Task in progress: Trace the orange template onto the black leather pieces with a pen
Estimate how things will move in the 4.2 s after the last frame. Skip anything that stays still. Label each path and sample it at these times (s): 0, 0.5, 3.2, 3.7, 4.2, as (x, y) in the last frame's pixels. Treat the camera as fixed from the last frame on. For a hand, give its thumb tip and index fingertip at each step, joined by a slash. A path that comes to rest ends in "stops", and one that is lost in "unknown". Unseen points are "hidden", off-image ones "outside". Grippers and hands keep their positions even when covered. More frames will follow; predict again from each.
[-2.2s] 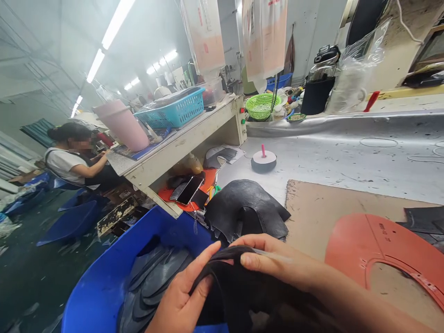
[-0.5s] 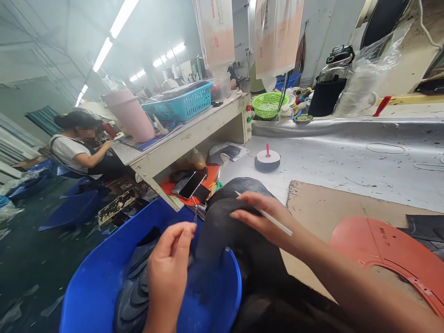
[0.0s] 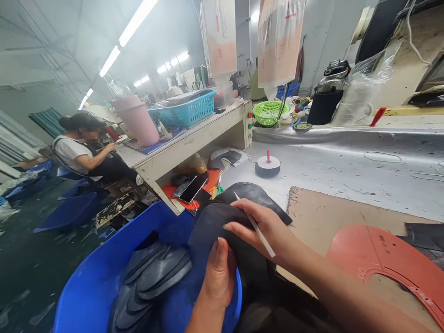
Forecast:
orange template: (385, 254) (385, 254) (394, 217) outside outside
silver marking pen: (257, 228) (264, 241) (397, 225) hidden outside
stack of black leather pieces: (225, 236) (236, 249) (253, 194) stops
right hand: (228, 225)/(228, 213) (233, 232)/(228, 231) (383, 222)/(386, 205) outside outside

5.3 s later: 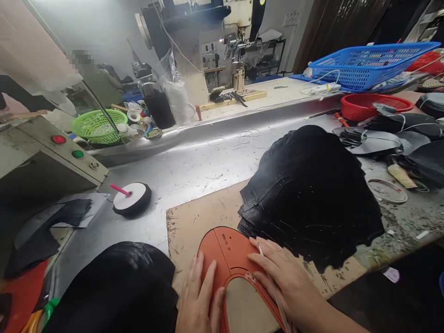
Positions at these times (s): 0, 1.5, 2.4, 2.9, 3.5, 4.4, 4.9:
silver marking pen: (272, 282) (237, 290) (264, 263) (277, 269) outside (322, 318) (247, 244)
left hand: (214, 289)/(215, 262) (209, 287)/(215, 262) (205, 285)/(215, 258) (207, 283)/(216, 258) (210, 285)/(217, 261) (211, 280)/(218, 256) (207, 282)/(215, 258)
right hand: (261, 268)/(250, 257) (222, 305)/(224, 311) (253, 270)/(252, 277) (260, 278)/(258, 284) outside (311, 316)/(301, 321) (241, 239)/(238, 227)

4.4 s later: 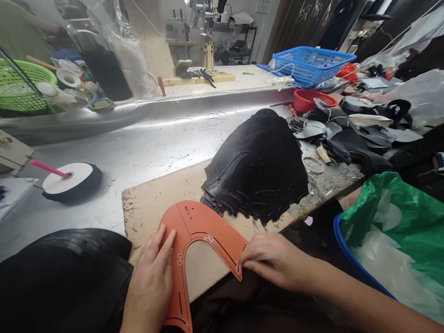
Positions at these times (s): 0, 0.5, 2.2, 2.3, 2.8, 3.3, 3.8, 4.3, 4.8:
orange template: (192, 225) (185, 224) hidden (210, 213) (181, 227) (181, 224) (181, 224) (183, 221) (184, 221)
silver marking pen: (257, 258) (204, 215) hidden (248, 182) (212, 229) (211, 228) (210, 227) (183, 249) (182, 254)
black U-shaped leather piece: hidden hidden (177, 232) (157, 218) stops
left hand: (169, 253)/(176, 231) (164, 256)/(173, 233) (154, 214)/(156, 217) (146, 213)/(148, 208) (161, 264)/(161, 238) (161, 258)/(165, 231) (162, 256)/(168, 232) stops
right hand: (249, 258)/(243, 265) (199, 212)/(197, 202) unknown

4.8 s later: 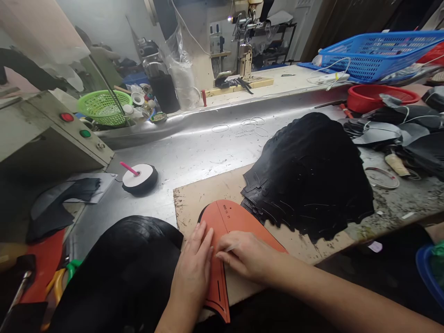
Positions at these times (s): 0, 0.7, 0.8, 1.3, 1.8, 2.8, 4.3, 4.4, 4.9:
orange template: (228, 219) (227, 220) (227, 220) (226, 221) (229, 225) (230, 218) (311, 149) (323, 140) (225, 225)
silver marking pen: (229, 249) (262, 231) (262, 232) (252, 231) (233, 303) (298, 262) (376, 126) (371, 123) (235, 210)
black U-shaped leather piece: (202, 214) (202, 214) (202, 214) (202, 214) (202, 214) (202, 214) (306, 173) (316, 162) (311, 154)
black U-shaped leather piece: hidden hidden hidden hidden hidden hidden (229, 225) (227, 224) (220, 256)
right hand: (221, 253)/(221, 257) (252, 233)/(250, 240) (251, 234)/(248, 239) (247, 230)/(245, 235) (212, 311)/(210, 316) (291, 263)/(284, 269) (324, 130)/(327, 131) (343, 121)/(347, 122) (227, 208)/(224, 202)

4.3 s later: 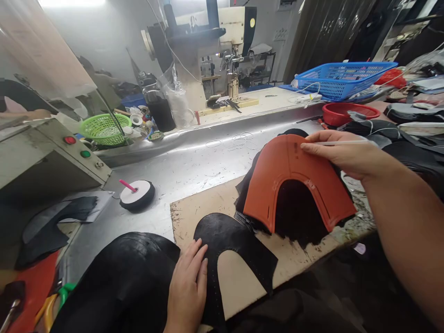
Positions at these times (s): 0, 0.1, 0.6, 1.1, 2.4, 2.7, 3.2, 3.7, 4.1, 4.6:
orange template: (291, 162) (301, 154) (221, 236) (219, 234) (219, 232) (219, 232) (222, 234) (222, 233) (224, 233) (220, 238)
silver marking pen: (336, 143) (334, 140) (231, 221) (242, 239) (223, 252) (223, 258) (253, 239) (252, 234) (252, 237) (223, 332)
black U-shaped leather piece: (291, 183) (299, 173) (293, 164) stops
black U-shaped leather piece: (225, 236) (224, 235) (218, 267) hidden hidden hidden hidden hidden hidden hidden
left hand: (204, 262)/(207, 247) (205, 262)/(208, 247) (206, 257)/(206, 235) (211, 254)/(212, 237) stops
right hand: (299, 147)/(302, 147) (314, 138)/(317, 139) (223, 219)/(220, 213) (238, 230)/(229, 226) (215, 258)/(216, 266) (215, 264)/(216, 271) (245, 239)/(244, 250) (243, 238)/(242, 247) (241, 244)/(240, 252) outside/(207, 331)

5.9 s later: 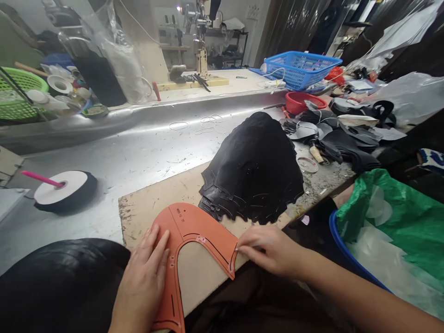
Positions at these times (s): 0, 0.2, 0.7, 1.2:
silver marking pen: (251, 240) (255, 236) (257, 228) (253, 214)
right hand: (242, 250)/(235, 253) (243, 244)/(237, 247) (245, 229)/(243, 236) (251, 207)/(241, 219)

